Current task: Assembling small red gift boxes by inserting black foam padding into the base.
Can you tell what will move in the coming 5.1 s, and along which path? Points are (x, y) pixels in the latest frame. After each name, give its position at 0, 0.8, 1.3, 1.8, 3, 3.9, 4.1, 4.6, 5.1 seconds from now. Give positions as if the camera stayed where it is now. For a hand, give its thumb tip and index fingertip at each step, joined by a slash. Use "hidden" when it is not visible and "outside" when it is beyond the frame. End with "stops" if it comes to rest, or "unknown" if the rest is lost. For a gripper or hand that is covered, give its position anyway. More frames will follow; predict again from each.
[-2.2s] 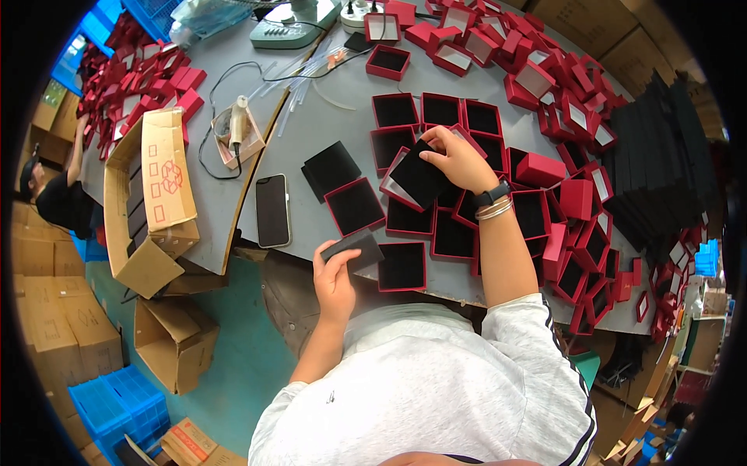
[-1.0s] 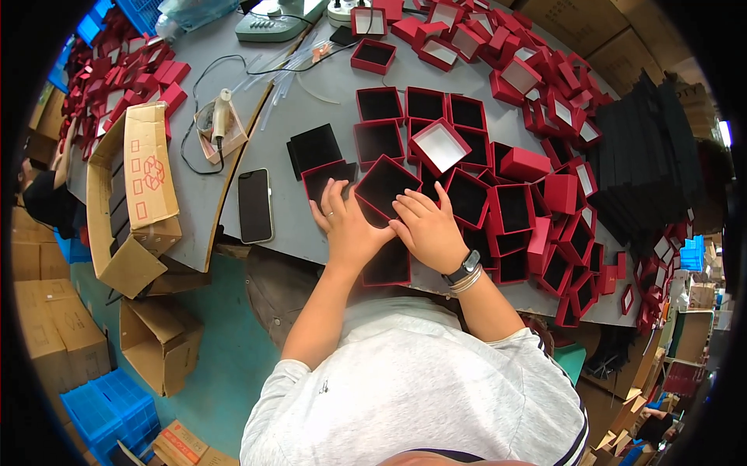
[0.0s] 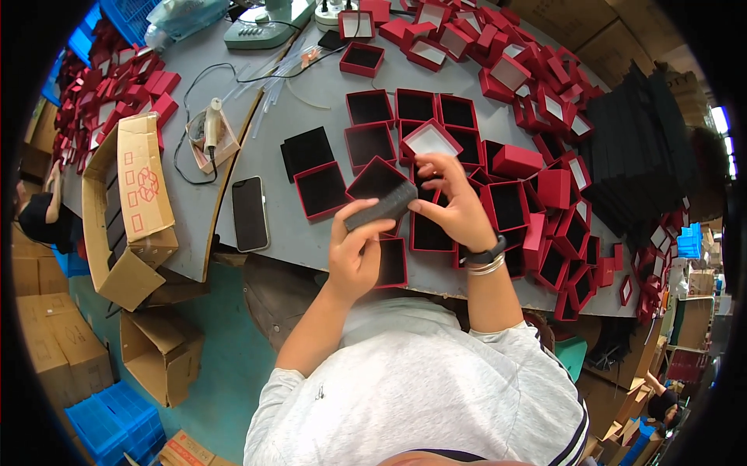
black foam pad: (382, 207) (433, 140) (423, 158) (356, 288) (352, 312) (349, 317) (351, 319) (365, 316) (358, 321)
red gift box base: (431, 142) (452, 130) (432, 149) (362, 285) (353, 319) (352, 319) (354, 318) (366, 316) (358, 320)
left hand: (377, 236)/(388, 225) (419, 162)/(420, 120) (414, 189)/(420, 178) (361, 327)/(322, 286) (343, 337)/(319, 303) (358, 338)/(320, 294) (359, 340)/(332, 298) (363, 338)/(336, 297) (337, 314)/(331, 295)
right hand: (408, 209)/(410, 164) (447, 156)/(448, 133) (440, 188)/(439, 153) (360, 287)/(369, 238) (365, 343)/(373, 273) (365, 325)/(359, 305) (364, 325)/(359, 305) (371, 309)/(373, 290) (366, 311)/(369, 282)

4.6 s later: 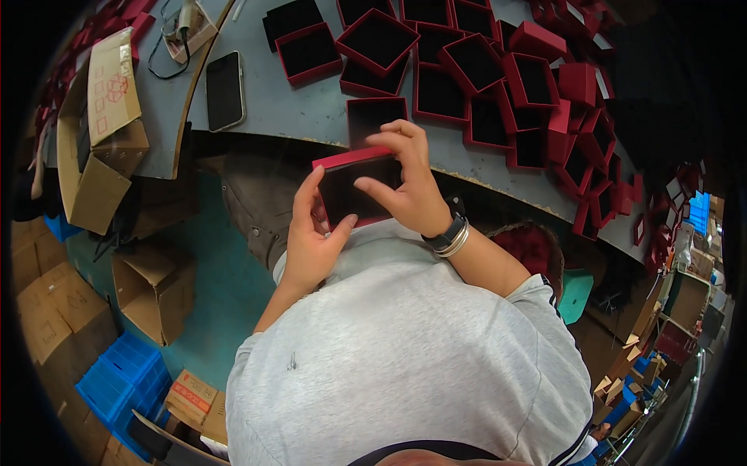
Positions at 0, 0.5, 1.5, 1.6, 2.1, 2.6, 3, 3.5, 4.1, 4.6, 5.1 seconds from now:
black foam pad: (356, 192) (347, 201) (344, 172) (345, 165) (449, 15) stops
red gift box base: (356, 186) (347, 195) (343, 169) (343, 164) (449, 16) stops
black foam pad: (292, 17) (292, 17) (292, 17) (292, 17) (292, 17) outside (245, 45) (338, 184) (329, 178) (378, 150) (383, 128)
black foam pad: hidden hidden hidden hidden hidden (272, 4) (245, 47) (336, 160) (323, 161) (331, 208) (365, 240)
red gift box base: hidden hidden hidden hidden hidden outside outside (372, 150) (324, 131) (323, 141) (346, 158)
left hand: (353, 221)/(319, 165) (320, 188)/(313, 167) (332, 193)/(306, 149) (336, 191)/(310, 144) (284, 29)/(248, 26) (274, 4)/outside (229, 50)/(202, 35) (322, 188)/(335, 149) (319, 182)/(308, 157) (306, 191)/(315, 173) (351, 234)/(350, 224)
right hand: (363, 179)/(365, 152) (356, 181)/(361, 147) (373, 189)/(377, 118) (378, 176)/(388, 107) (403, 122)/(407, 91) outside outside (393, 123)/(388, 104) (353, 180)/(365, 153) (401, 126)/(397, 121) (412, 118)/(411, 111)

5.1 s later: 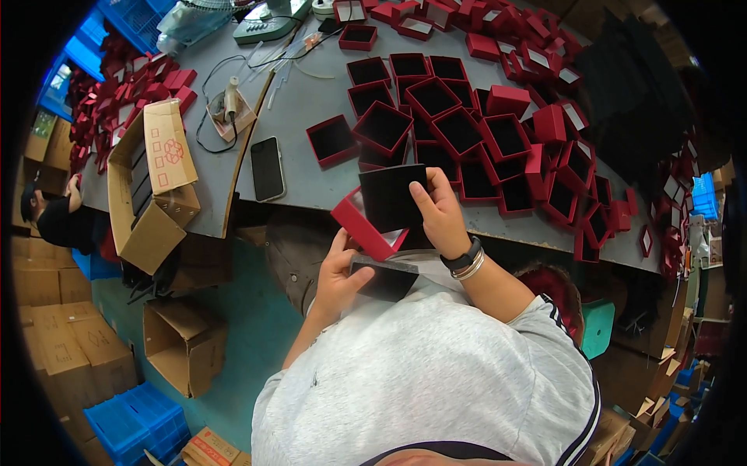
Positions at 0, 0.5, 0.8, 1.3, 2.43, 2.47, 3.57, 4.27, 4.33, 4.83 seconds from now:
black foam pad: (433, 98) (433, 98) (433, 98) (433, 98) (433, 98) (433, 98) (419, 95) stops
black foam pad: (393, 197) (370, 230) (370, 237) (366, 231) (464, 91) stops
black foam pad: (385, 281) (359, 280) (350, 282) (347, 274) (334, 238) (332, 236) (336, 178) stops
red gift box base: (368, 224) (362, 225) (365, 232) (366, 230) (464, 92) stops
left hand: (374, 275)/(373, 271) (320, 263)/(343, 258) (313, 259)/(337, 261) (305, 249)/(333, 244) (302, 220)/(331, 210) (300, 217)/(327, 208) (318, 173)/(328, 180) (325, 172)/(331, 179) stops
right hand: (412, 186)/(412, 181) (381, 219)/(386, 186) (384, 218)/(378, 182) (388, 245)/(380, 186) (487, 84)/(489, 71) (493, 76)/(495, 63) (430, 116)/(426, 102) (424, 125)/(421, 108) (427, 121)/(424, 104) (436, 113)/(429, 91)

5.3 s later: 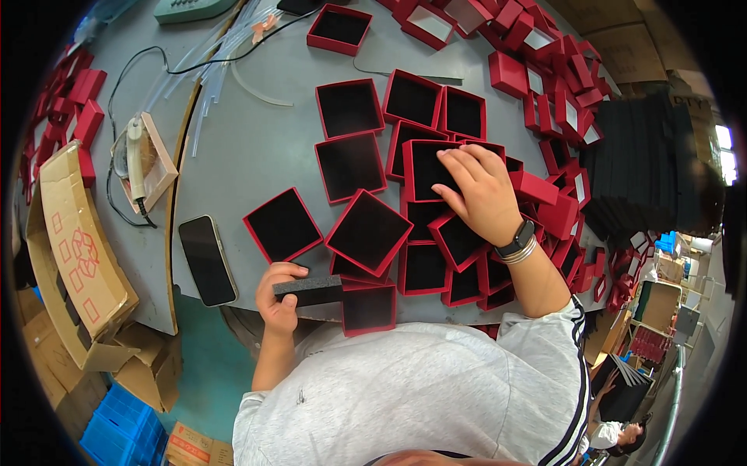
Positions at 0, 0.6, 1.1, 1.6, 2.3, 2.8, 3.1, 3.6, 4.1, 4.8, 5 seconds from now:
black foam pad: (308, 291) (311, 288) (310, 296) (299, 292) (375, 352) (343, 382) (348, 386) (360, 397) (360, 381) (352, 367) (352, 361)
red gift box base: (508, 73) (508, 73) (509, 75) (490, 63) (427, 325) (354, 362) (355, 379) (357, 396) (362, 384) (356, 374) (355, 369)
left hand: (294, 297)/(296, 283) (298, 294)/(298, 282) (295, 300)/(299, 287) (274, 298)/(283, 278) (346, 342)/(346, 307) (333, 385)/(302, 352) (349, 395)/(317, 369) (336, 403)/(309, 391) (368, 397)/(319, 368) (348, 384)/(306, 349) (351, 383)/(308, 340)
right hand: (437, 191)/(443, 149) (429, 211)/(418, 169) (501, 92)/(520, 66) (479, 82)/(498, 51) (461, 321)/(421, 312) (376, 356)/(338, 345) (364, 393)/(358, 344) (365, 410)/(374, 355) (374, 383)/(380, 339) (369, 378)/(374, 325) (371, 367)/(378, 320)

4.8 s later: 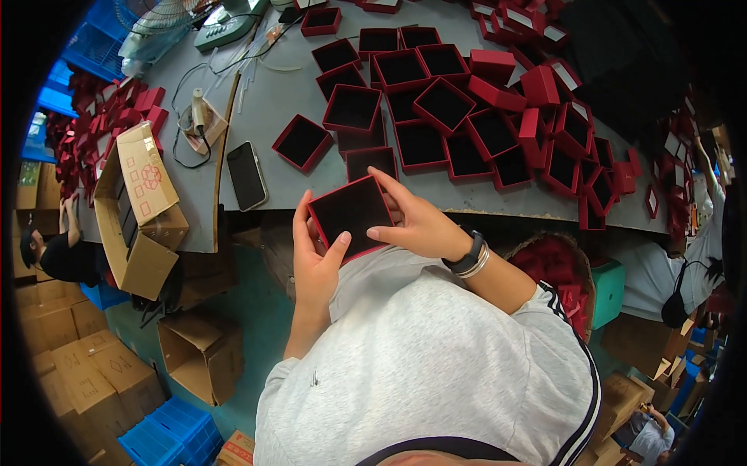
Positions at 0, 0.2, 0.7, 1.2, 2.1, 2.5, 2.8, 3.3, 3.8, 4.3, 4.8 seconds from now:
black foam pad: (351, 217) (353, 215) (350, 207) (359, 205) (640, 215) (602, 153) hidden hidden hidden hidden hidden
red gift box base: (351, 217) (353, 215) (352, 207) (363, 205) (638, 215) (601, 155) (597, 141) hidden hidden hidden hidden
red gift box base: (564, 76) (564, 76) (564, 76) (564, 76) (564, 76) (564, 76) (564, 76) (564, 76) (552, 79) (567, 54) (398, 177)
left hand: (348, 235)/(306, 192) (354, 241)/(310, 190) (342, 236)/(303, 187) (335, 207)/(322, 182) (357, 219)/(338, 177) (364, 199)/(361, 181) (366, 191)/(364, 175) (349, 189)/(335, 168) (332, 193)/(326, 187) (335, 192)/(331, 186) (384, 192)/(374, 162)
right hand: (372, 234)/(368, 174) (375, 224)/(372, 172) (370, 208)/(372, 173) (390, 222)/(381, 184) (631, 222)/(623, 219) (612, 172)/(601, 170) (584, 163)/(591, 162) (581, 77)/(581, 70) (551, 81)/(554, 72) (574, 58)/(574, 59) (431, 170)/(430, 139)

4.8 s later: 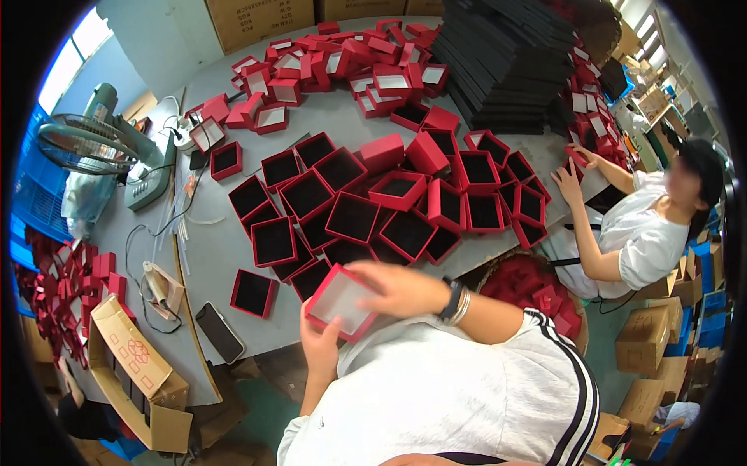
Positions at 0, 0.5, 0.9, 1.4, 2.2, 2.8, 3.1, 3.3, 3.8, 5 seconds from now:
red gift box base: (342, 302) (276, 365) (277, 341) (269, 323) (267, 325) (267, 327) (267, 329) (271, 331) (279, 325) (246, 330)
red gift box base: (381, 151) (376, 155) (390, 154) (421, 194) (558, 155) (549, 173) stops
red gift box base: (478, 141) (478, 141) (478, 141) (478, 141) (478, 141) (478, 141) (473, 143) (485, 131) (468, 120) (281, 313)
left hand: (336, 320)/(317, 296) (271, 378)/(266, 366) (273, 351)/(266, 340) (270, 338)/(255, 327) (262, 337)/(247, 330) (251, 327)/(245, 323) (256, 334)/(250, 332) (255, 334)/(252, 333) (262, 331)/(257, 329) (284, 337)/(277, 334)
right hand: (365, 291)/(354, 261) (389, 168)/(380, 139) (410, 164)/(405, 149) (446, 210)/(450, 199) (558, 172)/(566, 163) (494, 135)/(499, 137) (487, 135)/(488, 135) (498, 125)/(497, 123) (488, 115)/(488, 106) (312, 314)/(303, 287)

